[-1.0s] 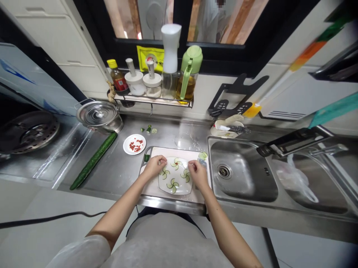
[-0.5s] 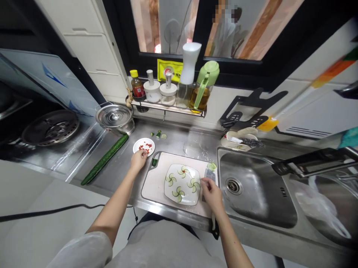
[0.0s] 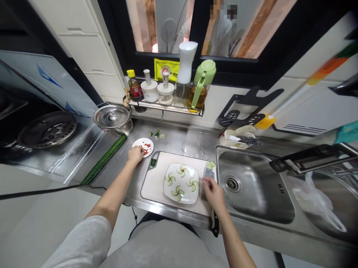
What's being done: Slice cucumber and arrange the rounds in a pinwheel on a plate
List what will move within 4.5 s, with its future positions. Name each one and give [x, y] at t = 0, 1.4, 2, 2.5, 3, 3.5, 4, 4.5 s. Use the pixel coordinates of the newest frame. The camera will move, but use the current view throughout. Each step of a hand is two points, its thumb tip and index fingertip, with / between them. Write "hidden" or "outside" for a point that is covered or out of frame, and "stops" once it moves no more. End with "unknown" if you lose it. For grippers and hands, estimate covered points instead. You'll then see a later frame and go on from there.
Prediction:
small red chili piece: hidden [184, 172] [191, 181] [187, 178] [192, 182] stops
left hand: [143, 151]/[143, 151] [182, 174]/[182, 175] [190, 181]/[190, 181] [187, 178]/[187, 177] [190, 182]/[190, 181] stops
right hand: [204, 181]/[202, 180] [192, 179]/[189, 177] [193, 182]/[193, 184] stops

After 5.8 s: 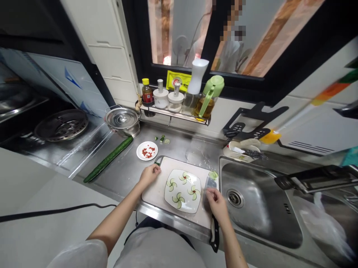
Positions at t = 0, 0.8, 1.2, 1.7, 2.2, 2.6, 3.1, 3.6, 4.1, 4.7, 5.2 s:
small red chili piece: hidden hidden hidden [151, 149] [160, 155] [174, 176] [177, 202] [175, 210] [169, 201] [172, 195] [176, 200]
left hand: [159, 170]/[160, 170] [150, 148]/[153, 148] [151, 148]/[152, 148] [152, 148]/[151, 148] [162, 155]/[160, 153] [176, 176]/[173, 175] [179, 203]/[176, 201] [176, 212]/[173, 209] [170, 202]/[169, 199] [172, 196]/[172, 194] [175, 198]/[175, 197]
right hand: [207, 191]/[206, 191] [208, 193]/[208, 193] [208, 192]/[208, 192] [206, 191]/[205, 191] [201, 191]/[200, 191] [189, 196]/[189, 196] [179, 205]/[177, 205] [178, 212]/[176, 212] [182, 207]/[181, 207] [180, 200]/[180, 202] [180, 199]/[180, 201]

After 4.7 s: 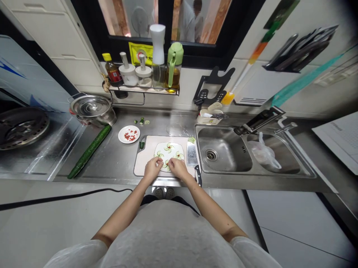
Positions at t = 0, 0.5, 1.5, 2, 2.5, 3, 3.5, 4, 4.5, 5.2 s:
small red chili piece: hidden hidden hidden hidden hidden hidden [130, 129] [147, 136] [161, 146] [154, 149]
left hand: [162, 163]/[162, 161] [165, 163]/[165, 163] [166, 162]/[167, 163] [152, 150]/[153, 151] [130, 134]/[131, 133] [131, 130]/[134, 129] [131, 128]/[131, 128] [149, 134]/[147, 134] [162, 146]/[160, 145] [155, 150]/[155, 149]
right hand: [170, 163]/[170, 165] [169, 163]/[169, 165] [170, 162]/[170, 164] [177, 156]/[176, 159] [178, 154]/[178, 157] [182, 155]/[181, 157] [181, 155]/[180, 157] [172, 150]/[171, 152] [164, 147]/[163, 148] [164, 152]/[163, 153]

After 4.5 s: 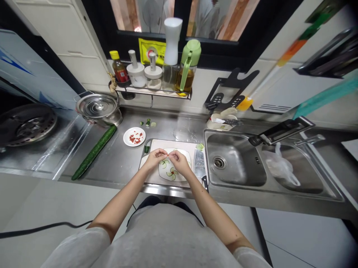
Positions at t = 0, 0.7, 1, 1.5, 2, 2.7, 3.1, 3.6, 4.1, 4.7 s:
small red chili piece: [167, 155] [159, 156] [160, 159] [163, 160] [164, 161] [164, 161] [164, 162] [164, 162] [165, 162] [167, 164]
left hand: [168, 156]/[166, 154] [160, 157]/[160, 156] [160, 159]/[160, 158] [162, 161]/[162, 159] [162, 161]/[163, 160] [162, 161]/[162, 160] [160, 159]/[161, 157] [154, 166]/[154, 163] [161, 170]/[160, 165] [166, 171]/[163, 167]
right hand: [170, 156]/[169, 156] [169, 160]/[168, 161] [167, 161]/[166, 162] [166, 161]/[165, 163] [166, 161]/[165, 163] [167, 161]/[166, 162] [170, 159]/[169, 160] [194, 172]/[194, 171] [190, 174]/[190, 170] [192, 175]/[195, 174]

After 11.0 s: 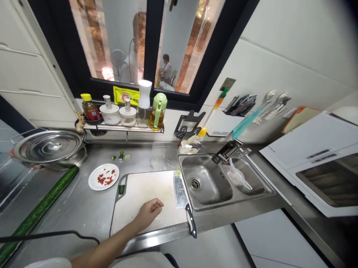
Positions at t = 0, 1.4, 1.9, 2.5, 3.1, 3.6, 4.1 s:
empty white square plate: hidden hidden hidden [240, 205] [211, 175] [204, 173] [166, 161]
left hand: [162, 207]/[161, 208] [150, 207]/[153, 203] [149, 209]/[151, 205] [147, 212]/[148, 208] [147, 212]/[147, 208] [144, 216]/[145, 212] [145, 219]/[145, 216]

